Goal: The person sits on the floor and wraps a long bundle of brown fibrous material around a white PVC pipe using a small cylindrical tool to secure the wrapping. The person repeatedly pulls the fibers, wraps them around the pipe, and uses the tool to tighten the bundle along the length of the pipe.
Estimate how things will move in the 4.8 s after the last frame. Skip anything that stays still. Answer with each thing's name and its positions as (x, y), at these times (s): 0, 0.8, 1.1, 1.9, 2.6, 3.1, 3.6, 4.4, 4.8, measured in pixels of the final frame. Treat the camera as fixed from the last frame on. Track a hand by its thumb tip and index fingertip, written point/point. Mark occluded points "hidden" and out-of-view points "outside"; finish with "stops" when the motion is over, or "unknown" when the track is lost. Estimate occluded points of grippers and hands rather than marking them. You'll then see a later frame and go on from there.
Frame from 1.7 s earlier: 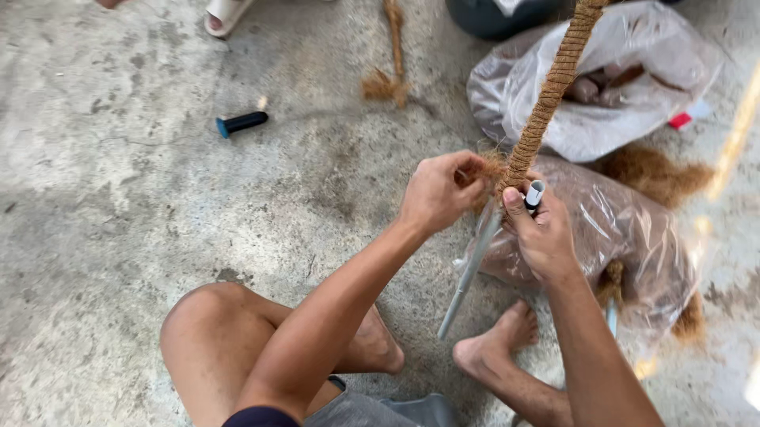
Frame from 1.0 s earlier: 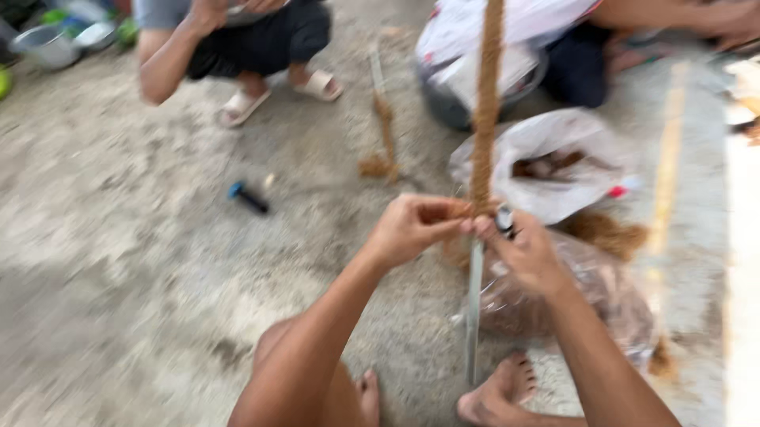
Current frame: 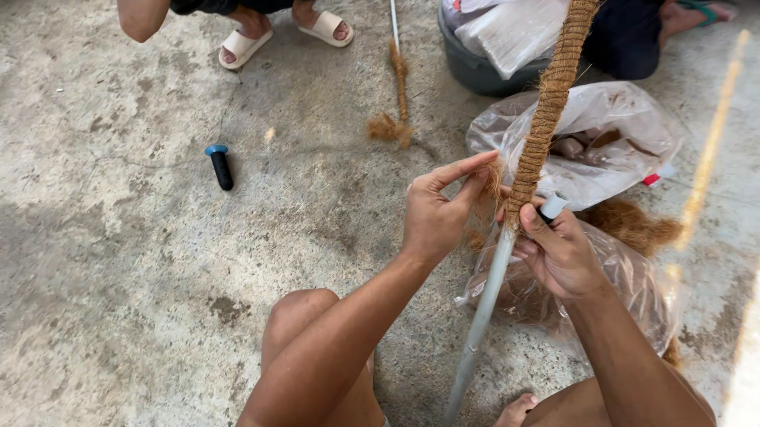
white PVC pipe wrapped in brown fiber: (531, 164) (517, 152) (519, 163) (525, 185) (521, 180) (552, 164) (519, 146) (531, 170) (530, 177)
small white tube with black thread: (550, 210) (539, 192) (541, 203) (553, 210) (548, 216) (569, 208) (528, 194) (552, 214) (558, 213)
loose tuft of brown fiber: (492, 187) (492, 188) (490, 195) (492, 211) (481, 207) (417, 130) (491, 162) (486, 207) (479, 205)
left hand: (487, 175)/(491, 152) (485, 173)/(492, 153) (429, 146)/(447, 173) (476, 191)/(499, 182) (484, 183)/(501, 175) (413, 124)/(416, 113) (480, 167)/(488, 141) (489, 198)/(503, 180) (497, 189)/(491, 186)
right hand: (531, 210)/(504, 197) (512, 196)/(495, 195) (518, 204)/(513, 216) (534, 218)/(520, 211) (521, 223)/(506, 225) (537, 208)/(515, 184) (504, 191)/(489, 187) (534, 221)/(515, 225) (537, 217)/(512, 220)

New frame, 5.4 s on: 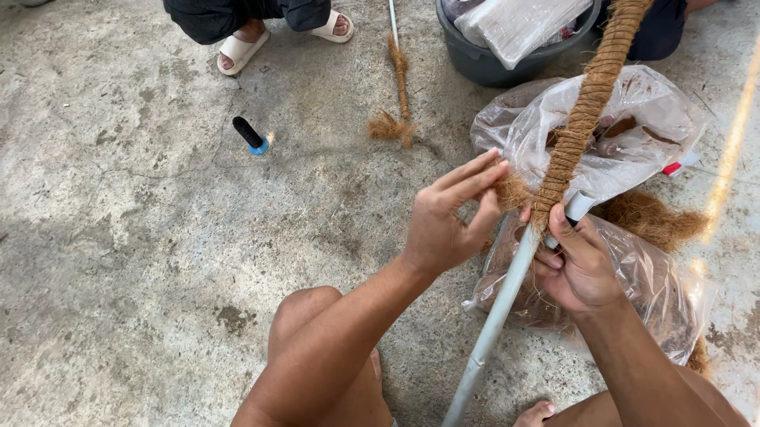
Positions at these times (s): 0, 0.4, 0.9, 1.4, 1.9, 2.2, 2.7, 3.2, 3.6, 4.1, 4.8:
white PVC pipe wrapped in brown fiber: (560, 170) (552, 171) (593, 166) (537, 166) (545, 166) (546, 162) (554, 164) (587, 167) (584, 160) (548, 155) (557, 160)
small white tube with black thread: (572, 213) (572, 216) (612, 208) (550, 211) (560, 206) (556, 213) (563, 212) (582, 214) (580, 208) (546, 206) (565, 213)
loose tuft of brown fiber: (511, 192) (499, 190) (483, 172) (496, 189) (504, 192) (506, 204) (505, 205) (476, 194) (489, 183) (508, 184) (511, 206)
left hand: (490, 190)/(501, 173) (496, 184)/(491, 153) (466, 173)/(461, 171) (500, 199)/(488, 172) (496, 189)/(505, 154) (494, 192)/(520, 174) (500, 188)/(518, 183) (471, 189)/(482, 182) (481, 183)/(492, 173) (506, 183)/(515, 174) (511, 200)/(538, 174)
right hand: (561, 212)/(545, 215) (555, 216)/(531, 218) (583, 207)/(553, 193) (530, 207)/(511, 207) (543, 205)/(523, 211) (543, 211)/(519, 214) (547, 210)/(521, 212) (551, 216)/(527, 194) (544, 206)/(532, 188) (526, 208)/(511, 212) (547, 214)/(533, 224)

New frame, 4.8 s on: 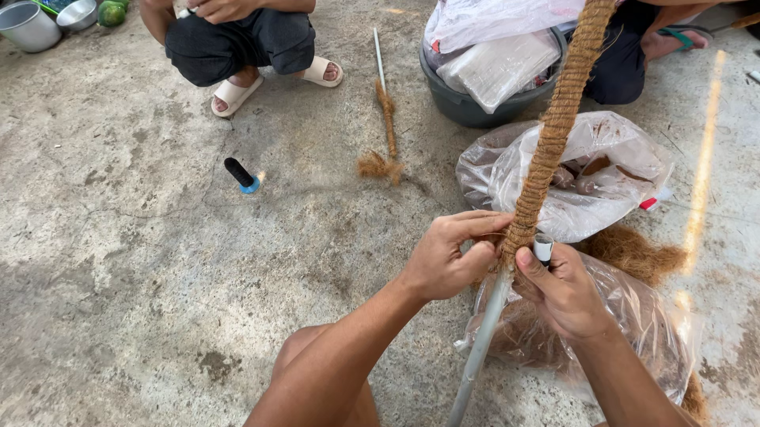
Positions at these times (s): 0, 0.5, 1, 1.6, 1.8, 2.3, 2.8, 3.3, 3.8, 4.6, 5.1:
white PVC pipe wrapped in brown fiber: (531, 202) (519, 222) (579, 198) (562, 196) (567, 194) (587, 195) (596, 205) (590, 200) (564, 202) (522, 193) (511, 197)
small white tube with black thread: (543, 251) (539, 271) (572, 246) (565, 237) (560, 234) (574, 230) (579, 238) (574, 236) (592, 227) (539, 253) (491, 286)
loose tuft of brown fiber: (490, 247) (483, 270) (477, 215) (501, 231) (510, 224) (529, 218) hidden hidden hidden hidden hidden
left hand: (491, 241)/(514, 216) (495, 248)/(515, 245) (459, 214)/(464, 201) (486, 231)/(496, 218) (504, 234)/(513, 219) (511, 215)/(526, 209) (543, 239)/(542, 204) (537, 236)/(524, 223) (538, 250)/(527, 245) (492, 230)/(472, 232) (476, 226)/(455, 228)
right hand: (526, 253)/(514, 262) (512, 280)/(498, 275) (545, 244)/(532, 239) (528, 237)/(542, 252) (523, 236)/(528, 232) (542, 226)/(553, 244) (546, 237)/(543, 230) (551, 233)/(544, 244) (572, 223)/(565, 238) (509, 251)/(518, 267) (474, 291)/(490, 288)

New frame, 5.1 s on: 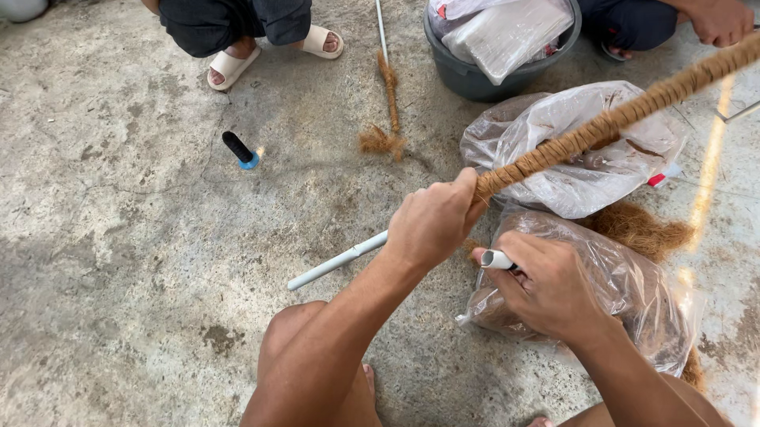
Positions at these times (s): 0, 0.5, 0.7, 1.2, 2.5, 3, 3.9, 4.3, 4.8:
white PVC pipe wrapped in brown fiber: (522, 167) (538, 270) (542, 307) (525, 413) (458, 234) (433, 253) (442, 269) (413, 261) (489, 278)
small white tube with black thread: (499, 261) (536, 202) (537, 208) (533, 342) (477, 286) (459, 282) (467, 298) (452, 318) (417, 301)
left hand: (484, 198)/(461, 201) (488, 260)/(475, 258) (492, 281)/(482, 277) (512, 364)/(488, 355) (447, 275)/(438, 277) (432, 291)/(425, 302) (439, 304)/(431, 314) (415, 285)/(409, 303) (452, 300)/(444, 299)
right hand: (480, 265)/(498, 263) (514, 227)/(539, 214) (512, 232)/(553, 224) (512, 364)/(518, 370) (461, 284)/(467, 292) (445, 283)/(454, 293) (451, 296)/(460, 305) (433, 319)/(445, 333) (430, 302)/(425, 303)

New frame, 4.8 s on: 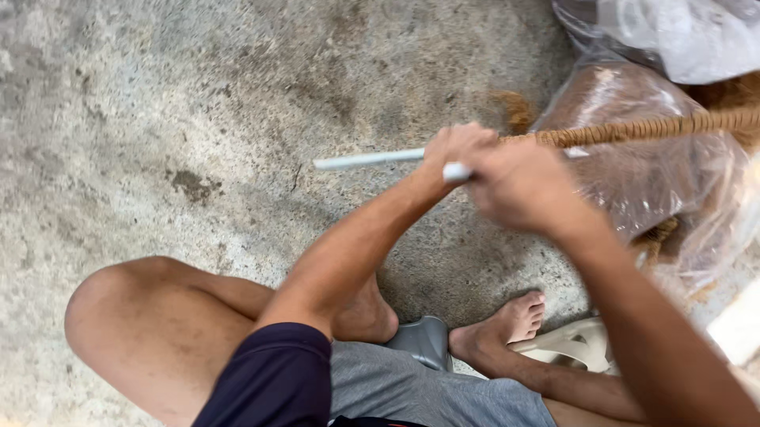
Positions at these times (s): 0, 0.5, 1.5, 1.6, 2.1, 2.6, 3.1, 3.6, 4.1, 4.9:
white PVC pipe wrapped in brown fiber: (552, 139) (601, 266) (562, 215) (590, 137) (553, 134) (504, 106) (495, 89) (530, 191) (572, 335) (553, 203)
small white tube with black thread: (461, 172) (674, 150) (588, 251) (600, 219) (594, 209) (552, 198) (510, 219) (539, 222) (682, 232) (572, 239)
left hand: (493, 160)/(481, 156) (543, 213)/(524, 211) (526, 202)/(512, 198) (544, 172)/(521, 183) (534, 163)/(498, 176) (486, 153)/(465, 167) (482, 135)/(464, 154) (508, 175)/(505, 178) (543, 274)/(526, 268) (518, 205)/(507, 201)
right hand: (479, 177)/(471, 175) (653, 191)/(698, 182) (568, 238)/(570, 251) (578, 207)/(582, 225) (570, 197)/(577, 218) (527, 192)/(536, 210) (493, 218)/(499, 234) (572, 239)/(566, 220) (649, 257)/(653, 246) (544, 235)/(546, 250)

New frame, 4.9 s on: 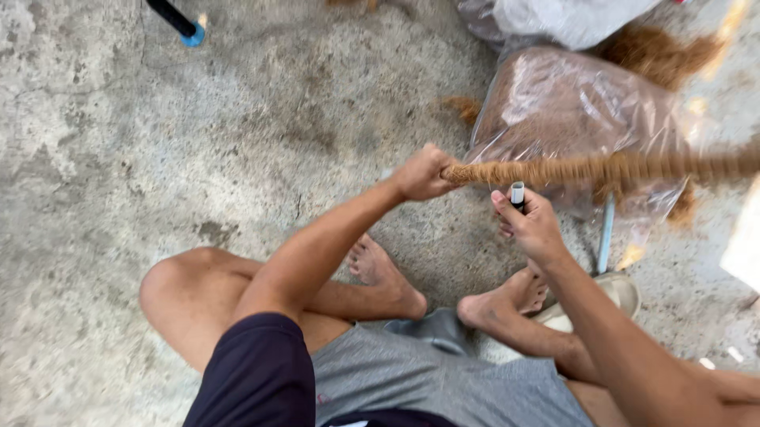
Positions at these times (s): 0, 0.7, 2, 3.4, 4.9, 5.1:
white PVC pipe wrapped in brown fiber: (493, 173) (441, 150) (554, 276) (430, 125) (532, 152) (563, 175)
small white tube with black thread: (518, 197) (492, 203) (564, 170) (483, 171) (522, 121) (548, 111)
left hand: (466, 183)/(458, 183) (446, 191)/(435, 201) (511, 234)/(495, 231) (443, 164)/(430, 177) (496, 152)/(492, 148) (510, 167)/(505, 156)
right hand: (494, 201)/(502, 213) (473, 201)/(487, 215) (537, 195)/(574, 201) (466, 168)/(471, 181) (541, 136)/(531, 117) (540, 132)/(564, 130)

